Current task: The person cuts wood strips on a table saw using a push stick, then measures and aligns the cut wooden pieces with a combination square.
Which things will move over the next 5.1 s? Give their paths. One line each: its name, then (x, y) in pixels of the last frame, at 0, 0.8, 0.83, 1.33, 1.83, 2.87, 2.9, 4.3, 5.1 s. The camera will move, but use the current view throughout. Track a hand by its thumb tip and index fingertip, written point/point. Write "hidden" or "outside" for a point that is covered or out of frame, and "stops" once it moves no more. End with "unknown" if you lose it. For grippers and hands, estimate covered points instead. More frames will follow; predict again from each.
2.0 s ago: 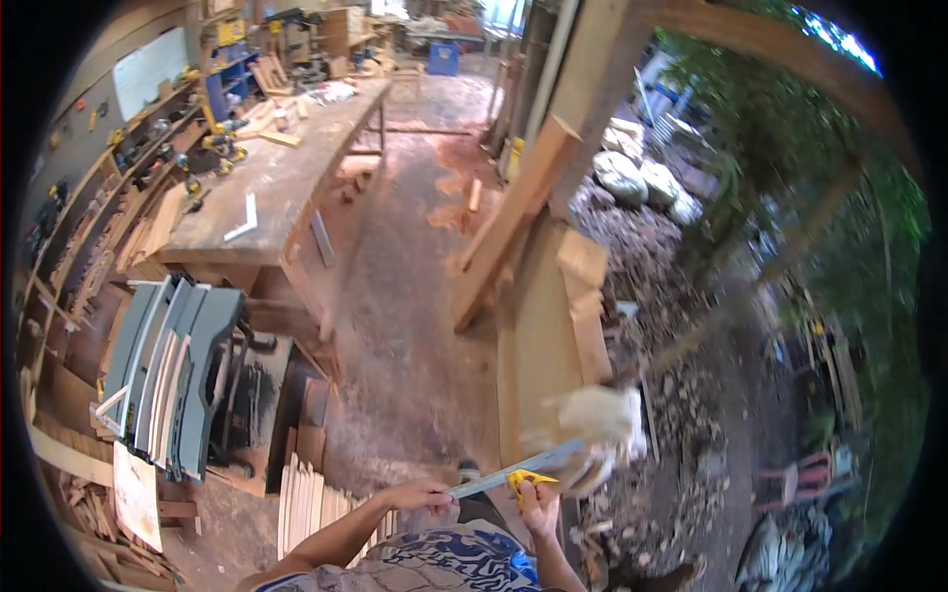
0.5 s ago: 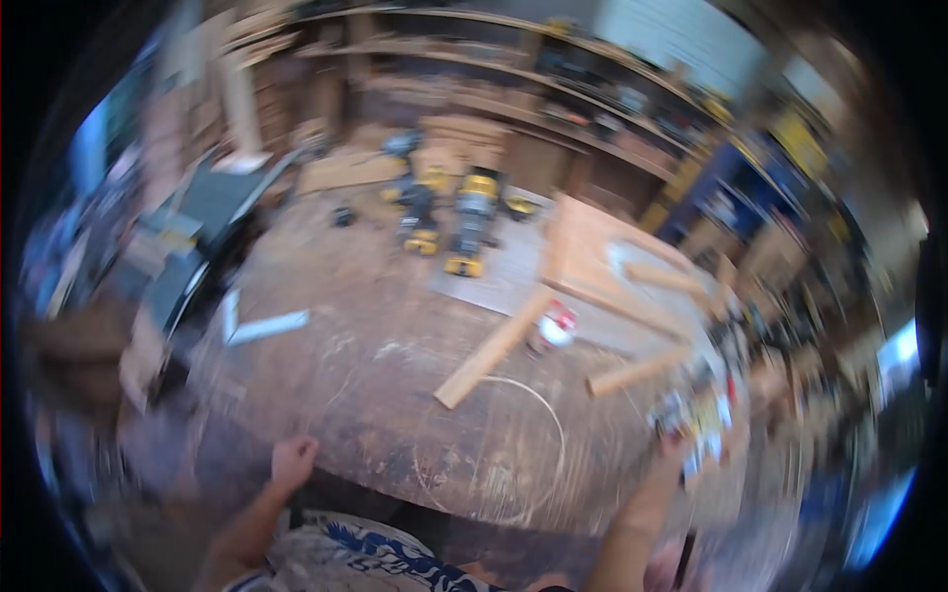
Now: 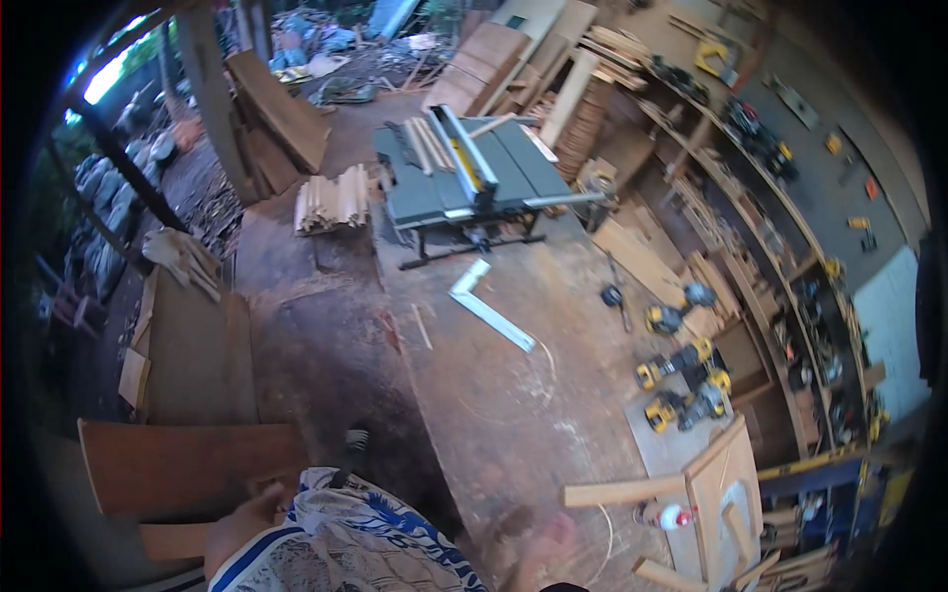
left hand: (295, 495)/(292, 492) (238, 270)/(241, 274) (235, 263)/(238, 268) (211, 211)/(213, 216) (309, 94)/(311, 95) (486, 105)/(493, 103) (490, 108)/(498, 107) (490, 127)/(493, 129) (446, 93)/(446, 96)
right hand: (551, 520)/(556, 516) (303, 236)/(311, 233) (299, 230)/(307, 227) (272, 144)/(277, 146) (305, 170)/(311, 177) (392, 121)/(392, 128) (395, 122)/(395, 128) (425, 114)/(424, 118) (408, 133)/(402, 139)

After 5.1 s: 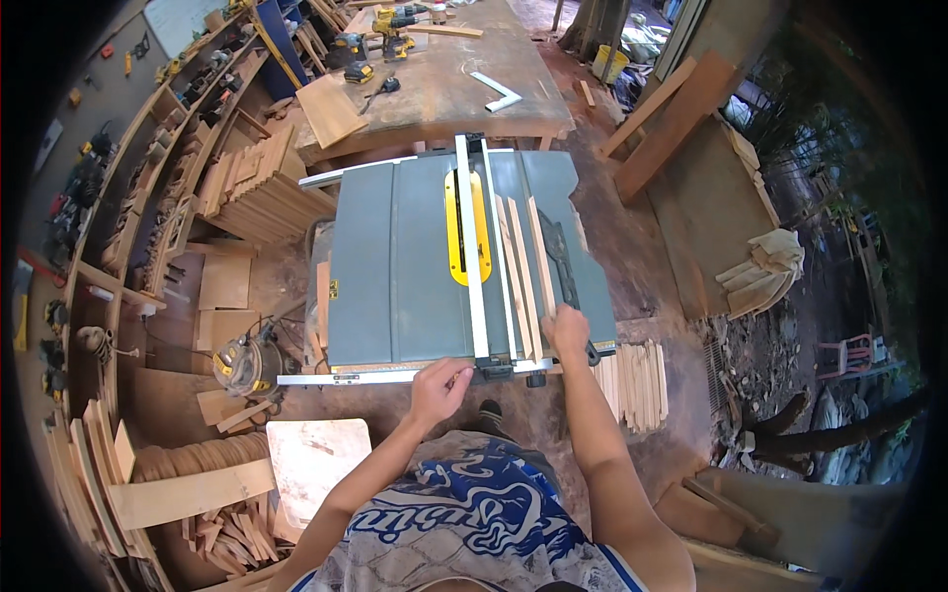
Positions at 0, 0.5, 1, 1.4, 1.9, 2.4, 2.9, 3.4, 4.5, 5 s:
pale wood strip: (541, 259) (463, 347) (484, 418) (466, 395) (487, 387) (480, 372) (473, 358) (475, 338) (461, 300) (442, 283)
black push stick: (561, 278) (561, 278) (561, 278) (561, 278) (561, 278) (561, 278) (561, 278) (561, 278) (576, 283) (464, 426)
left hand: (468, 370)/(469, 367) (429, 319)/(441, 306) (448, 412)/(476, 404) (458, 437)/(471, 438) (416, 367)/(433, 360) (402, 381)/(418, 382) (468, 375)/(465, 343) (471, 371)/(465, 324) (464, 323)/(456, 280) (470, 304)/(461, 263)
right hand: (551, 316)/(559, 314) (487, 412)/(480, 403) (507, 470)/(499, 432) (483, 480)/(484, 471) (497, 465)/(489, 473) (494, 450)/(486, 464) (494, 437)/(487, 449) (493, 418)/(485, 431) (573, 360)/(584, 332) (480, 521)/(487, 482)

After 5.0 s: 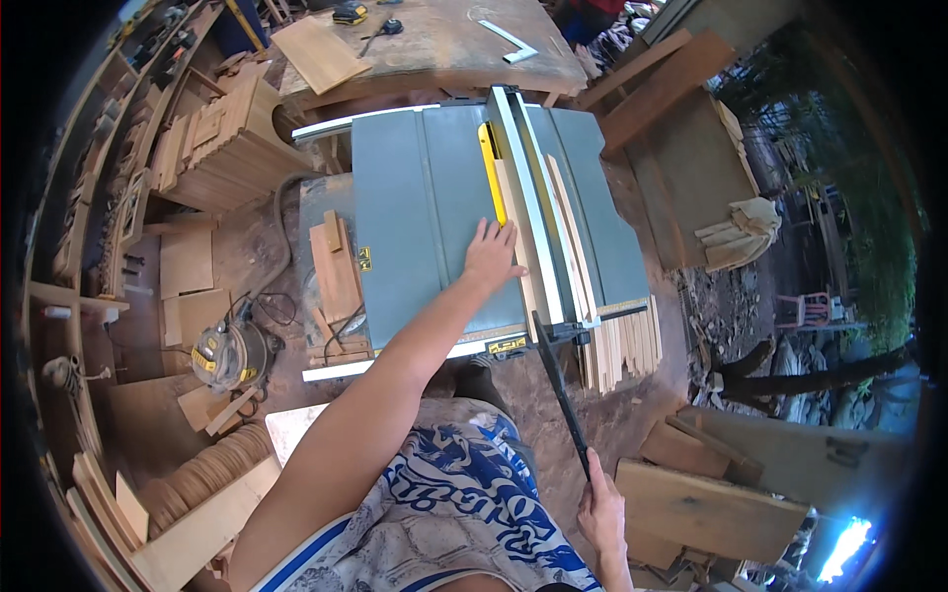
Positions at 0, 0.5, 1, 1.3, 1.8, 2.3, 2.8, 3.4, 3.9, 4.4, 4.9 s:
pale wood strip: (517, 249) (514, 239) (513, 221) (512, 204) (506, 179) (500, 155) (494, 141) (490, 137) (489, 137) (488, 129) (487, 123)
black push stick: (563, 397) (550, 377) (549, 355) (548, 328) (543, 289) (534, 254) (528, 234) (525, 225) (521, 218) (523, 209) (521, 198)
left hand: (527, 268)/(513, 224) (524, 258)/(510, 214) (521, 241)/(507, 197) (519, 229)/(504, 187) (512, 201)/(497, 162) (506, 181)/(496, 150) (505, 175)/(493, 140) (503, 171)/(492, 136) (504, 170)/(493, 134) (502, 163)/(491, 130) (501, 155)/(490, 123)
right hand: (590, 484)/(594, 446) (569, 468)/(574, 426) (568, 449)/(571, 406) (565, 432)/(570, 387) (560, 397)/(566, 346) (565, 359)/(562, 312) (561, 337)/(558, 293) (565, 330)/(561, 281) (574, 318)/(565, 271) (569, 310)/(562, 262) (566, 297)/(559, 251)

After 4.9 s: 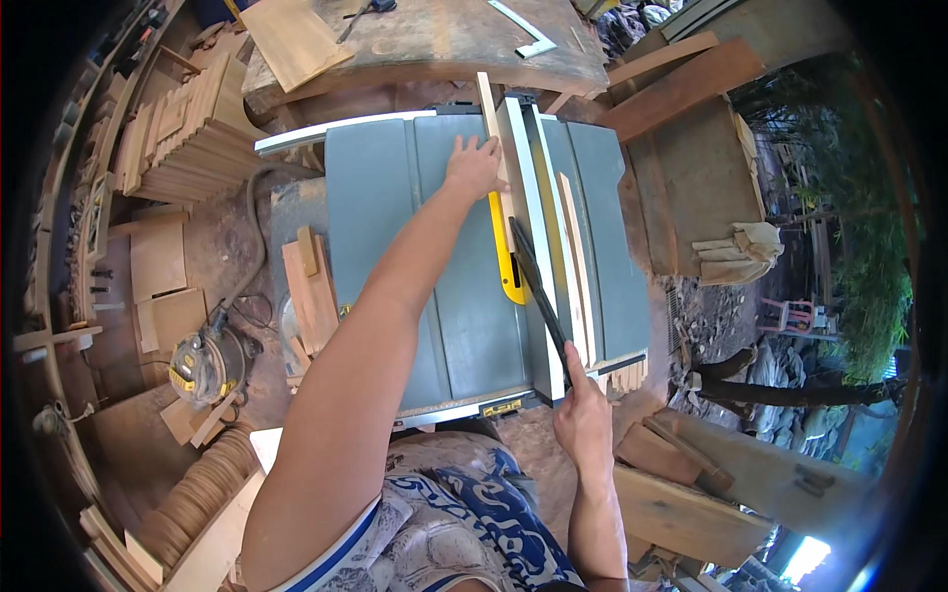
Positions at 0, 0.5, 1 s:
pale wood strip: (498, 155) (495, 127) (476, 72)
black push stick: (541, 292) (536, 256) (518, 166)
left hand: (507, 185)/(496, 141) (502, 156)/(491, 115) (466, 89)/(460, 61)
right hand: (574, 394)/(574, 342) (571, 354)/(570, 299) (556, 255)/(557, 198)

